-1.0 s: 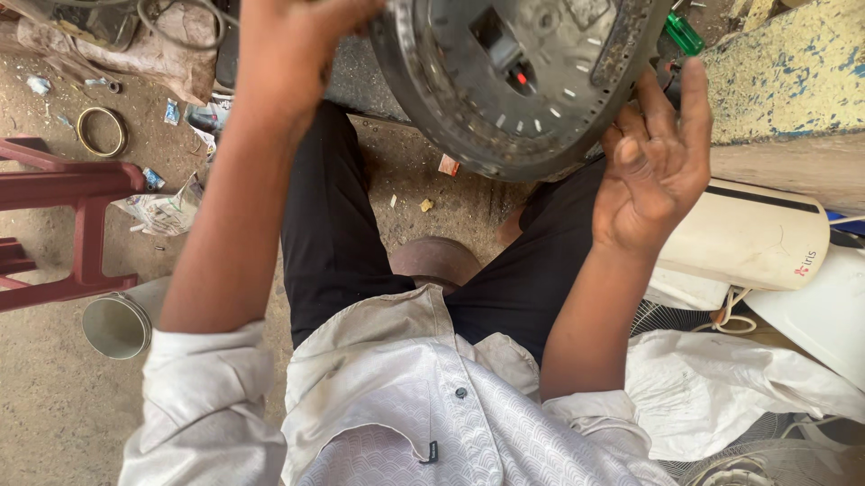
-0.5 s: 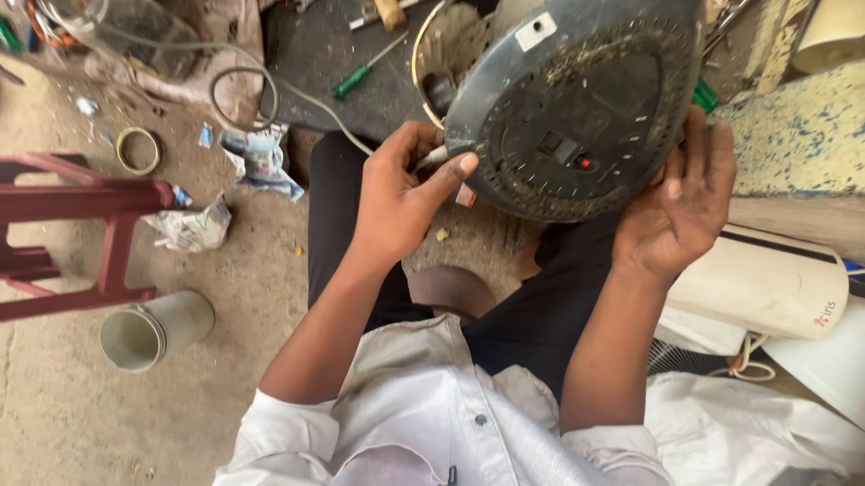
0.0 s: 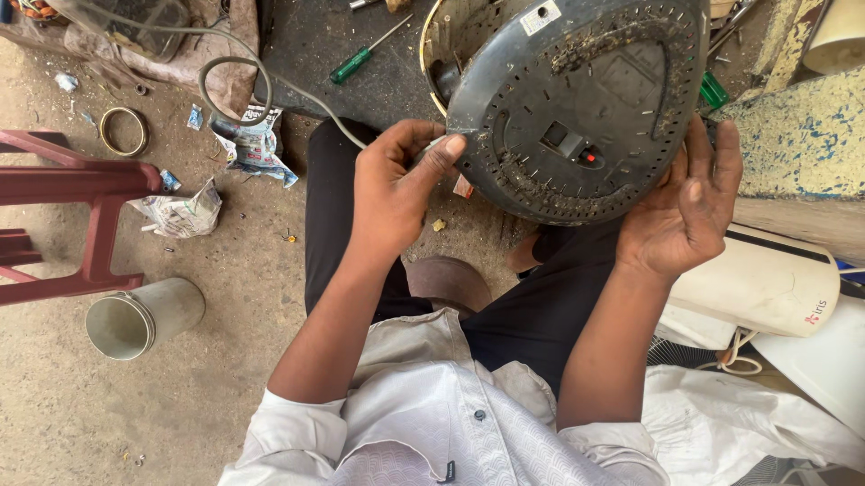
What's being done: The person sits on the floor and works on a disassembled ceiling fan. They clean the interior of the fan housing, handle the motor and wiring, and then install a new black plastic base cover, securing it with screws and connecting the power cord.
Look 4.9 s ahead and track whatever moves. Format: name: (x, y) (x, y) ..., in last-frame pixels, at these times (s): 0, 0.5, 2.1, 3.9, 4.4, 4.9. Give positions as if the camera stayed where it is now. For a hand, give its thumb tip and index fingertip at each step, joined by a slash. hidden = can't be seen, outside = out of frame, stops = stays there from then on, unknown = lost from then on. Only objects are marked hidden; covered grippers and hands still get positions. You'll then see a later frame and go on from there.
black plastic base cover: (578, 105) (581, 105) (544, 56) (556, 82) (545, 69) (560, 61)
left hand: (458, 144)/(453, 139) (430, 150)/(443, 118) unknown
right hand: (693, 182)/(729, 121) (712, 186)/(723, 119) (689, 224)/(665, 148) (655, 134)/(674, 100) (645, 143)/(644, 118) (677, 141)/(669, 117)

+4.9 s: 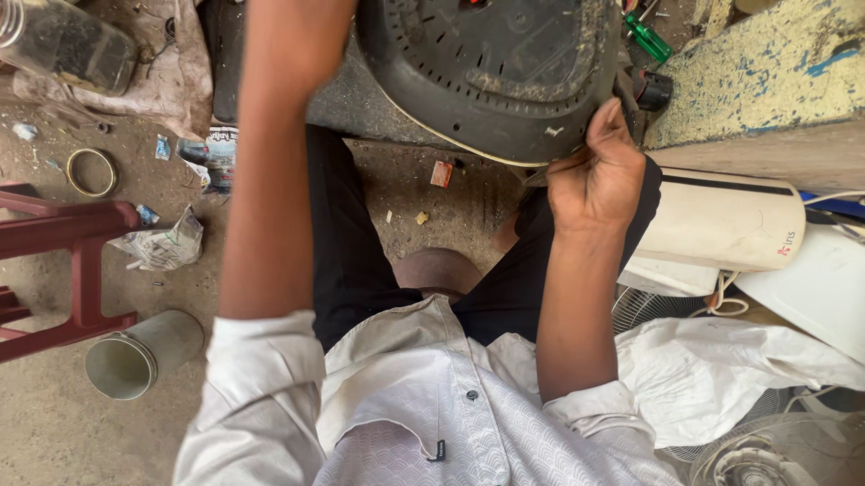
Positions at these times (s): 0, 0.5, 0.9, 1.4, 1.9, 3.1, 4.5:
black plastic base cover: (489, 43) (494, 54) (487, 65) (492, 67) (492, 66) (491, 63) (483, 35)
left hand: outside (373, 2)/(380, 23) (370, 13)/(375, 37) (375, 15)/(383, 41) (386, 19)/(388, 37) (423, 118)/(394, 4) (445, 133)/outside
right hand: (613, 103)/(601, 81) (578, 101)/(570, 106) (560, 100)/(571, 128) (564, 114)/(577, 139) (562, 123)/(582, 127) (520, 179)/(618, 45) (494, 162)/(596, 78)

